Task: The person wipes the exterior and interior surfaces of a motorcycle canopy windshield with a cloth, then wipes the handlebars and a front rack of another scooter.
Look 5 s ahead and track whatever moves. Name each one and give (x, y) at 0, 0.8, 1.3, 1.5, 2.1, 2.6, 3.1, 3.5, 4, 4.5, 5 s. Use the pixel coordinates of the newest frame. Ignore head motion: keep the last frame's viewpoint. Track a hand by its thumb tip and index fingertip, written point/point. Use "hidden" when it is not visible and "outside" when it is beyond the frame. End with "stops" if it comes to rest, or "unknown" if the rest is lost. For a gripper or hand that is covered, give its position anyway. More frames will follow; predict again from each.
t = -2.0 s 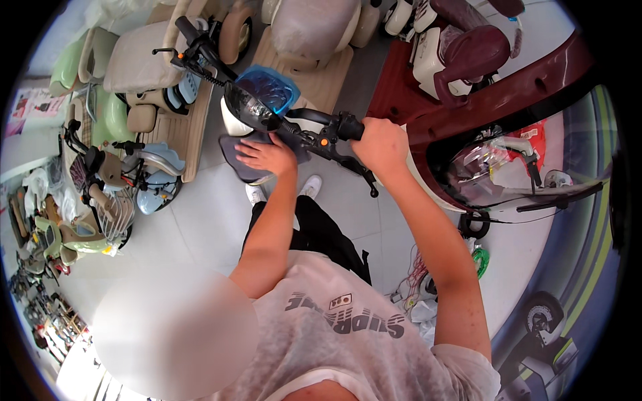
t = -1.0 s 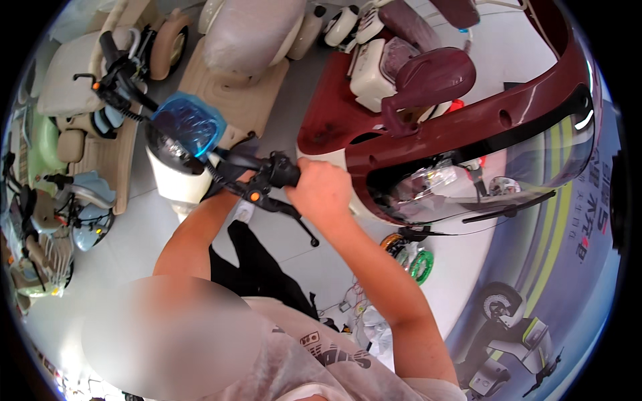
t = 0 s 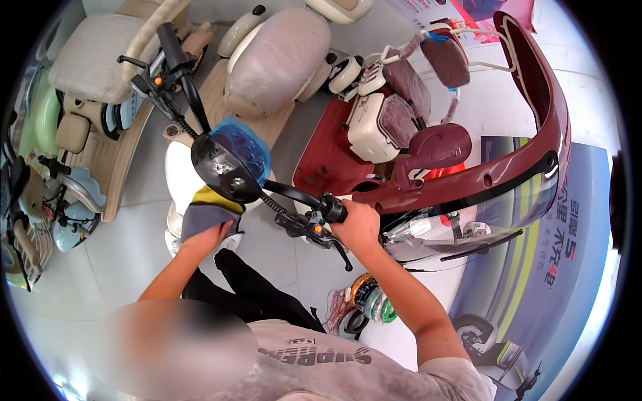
grey and yellow cleaning cloth: (211, 214) (204, 228) (169, 185) (171, 196) (188, 222) (186, 205) (195, 235) (208, 231) (187, 198) (176, 183) (229, 231)
left hand: (229, 227)/(221, 206) (191, 198)/(202, 190) (172, 170)/(178, 167) (172, 179)/(178, 175) (205, 212)/(187, 205) (183, 190)/(175, 184) (178, 231)/(180, 214) (191, 224)/(195, 208) (207, 192)/(188, 172) (176, 173)/(184, 164) (214, 207)/(217, 202)
right hand: (335, 221)/(341, 213) (343, 219)/(349, 212) (351, 221)/(352, 210) (359, 223)/(357, 207) (406, 197)/(409, 186) (410, 193)/(413, 181) (413, 191)/(415, 181) (412, 190)/(412, 181) (400, 192)/(400, 186) (393, 198)/(395, 194) (382, 197)/(384, 192)

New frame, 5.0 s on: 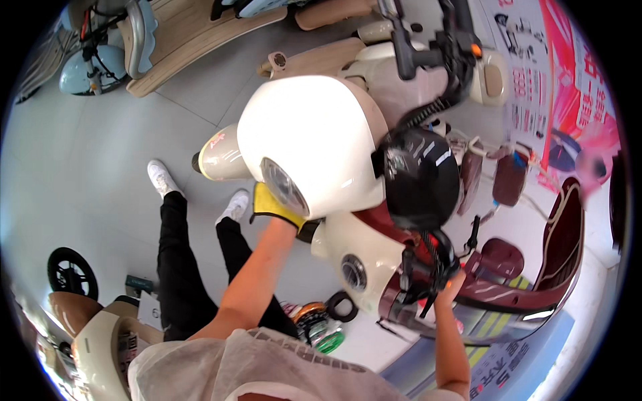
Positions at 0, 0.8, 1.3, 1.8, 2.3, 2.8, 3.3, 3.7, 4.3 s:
grey and yellow cleaning cloth: (275, 206) (342, 202) (156, 313) hidden hidden hidden (62, 41) (62, 34) (87, 10)
left hand: (279, 171)/(280, 166) (307, 208)/(309, 211) (182, 304)/(185, 298) (51, 351)/(45, 343) unknown
right hand: (439, 267)/(441, 264) (419, 242)/(426, 238) (416, 230)/(426, 222) (452, 212)/(454, 199) (235, 234)/(239, 213) unknown

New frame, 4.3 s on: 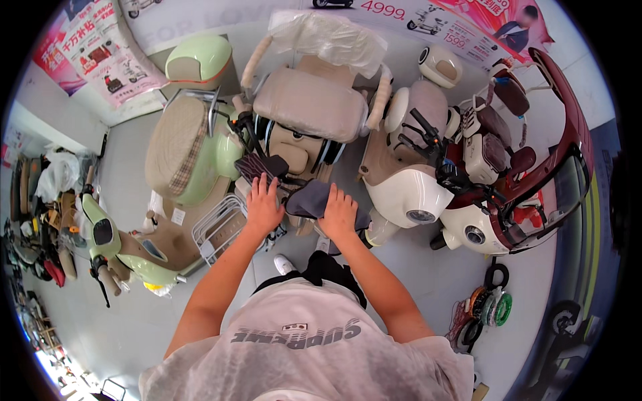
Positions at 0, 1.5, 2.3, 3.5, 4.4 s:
grey and yellow cleaning cloth: (321, 202) (318, 209) (323, 216) (265, 173) (265, 172)
left hand: (282, 205)/(276, 179) (266, 212)/(258, 181) (289, 245)/(285, 242) (259, 194)/(252, 200) (284, 325)/(290, 327)
right hand: (322, 218)/(337, 185) (324, 212)/(340, 192) (320, 208)/(328, 203) (259, 167)/(264, 145) (255, 173)/(270, 154)

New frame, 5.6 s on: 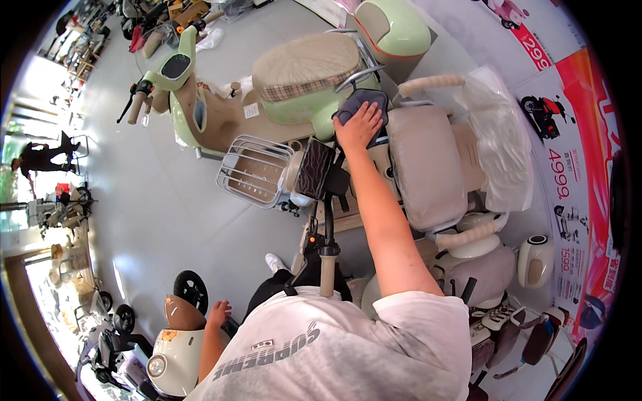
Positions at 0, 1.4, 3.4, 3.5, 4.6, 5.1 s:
grey and yellow cleaning cloth: (361, 112) (357, 145) (254, 196) (253, 197) (252, 200) (246, 190)
left hand: (225, 301)/(228, 303) (223, 307)/(226, 309) (241, 205)/(242, 197) (242, 205)/(241, 198) (234, 216)/(242, 198) (228, 199)/(232, 181)
right hand: (337, 115)/(369, 100) (350, 153)/(358, 159) (250, 208)/(255, 204) (250, 208)/(255, 205) (256, 218)/(273, 205) (274, 198)/(276, 194)

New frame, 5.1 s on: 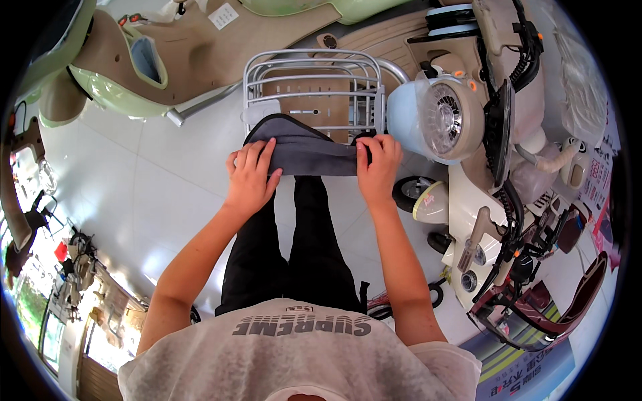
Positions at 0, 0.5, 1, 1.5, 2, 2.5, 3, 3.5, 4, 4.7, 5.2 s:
grey and yellow cleaning cloth: (306, 148) (309, 156) (312, 159) (312, 157) (312, 125) (317, 140) (324, 102) (312, 113) (316, 95) (308, 99) (303, 78)
left hand: (277, 172)/(273, 141) (288, 161)/(291, 142) (303, 159)/(291, 145) (302, 153)/(291, 148) (303, 146)/(306, 121) (311, 128)/(304, 125) (301, 111)/(303, 88) (312, 95)/(296, 92) (301, 107)/(303, 90) (297, 92)/(290, 90) (293, 88)/(289, 66)
right hand: (361, 146)/(363, 139) (357, 141)/(357, 135) (325, 151)/(341, 141) (329, 151)/(336, 147) (332, 136)/(340, 119) (330, 121)/(336, 119) (333, 111)/(344, 96) (316, 85)/(329, 90) (325, 98)/(333, 86) (319, 81)/(325, 81) (318, 81)/(324, 66)

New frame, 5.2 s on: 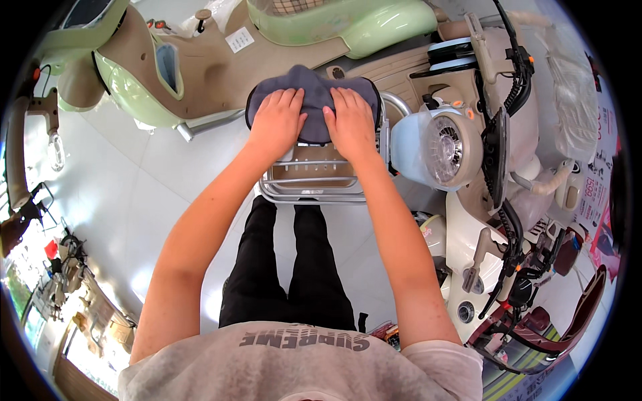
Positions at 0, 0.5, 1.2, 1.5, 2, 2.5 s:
grey and yellow cleaning cloth: (314, 103) (315, 101) (314, 96) (338, 114) (455, 141) (422, 116)
left hand: (304, 112)/(302, 90) (301, 101)/(302, 95) (304, 85)/(296, 84) (328, 144)/(332, 119) (434, 172)/(442, 146) (425, 124)/(426, 113)
right hand: (327, 107)/(334, 93) (328, 103)/(330, 94) (326, 84)/(330, 78) (348, 136)/(349, 119) (397, 226)/(401, 221) (403, 219)/(408, 214)

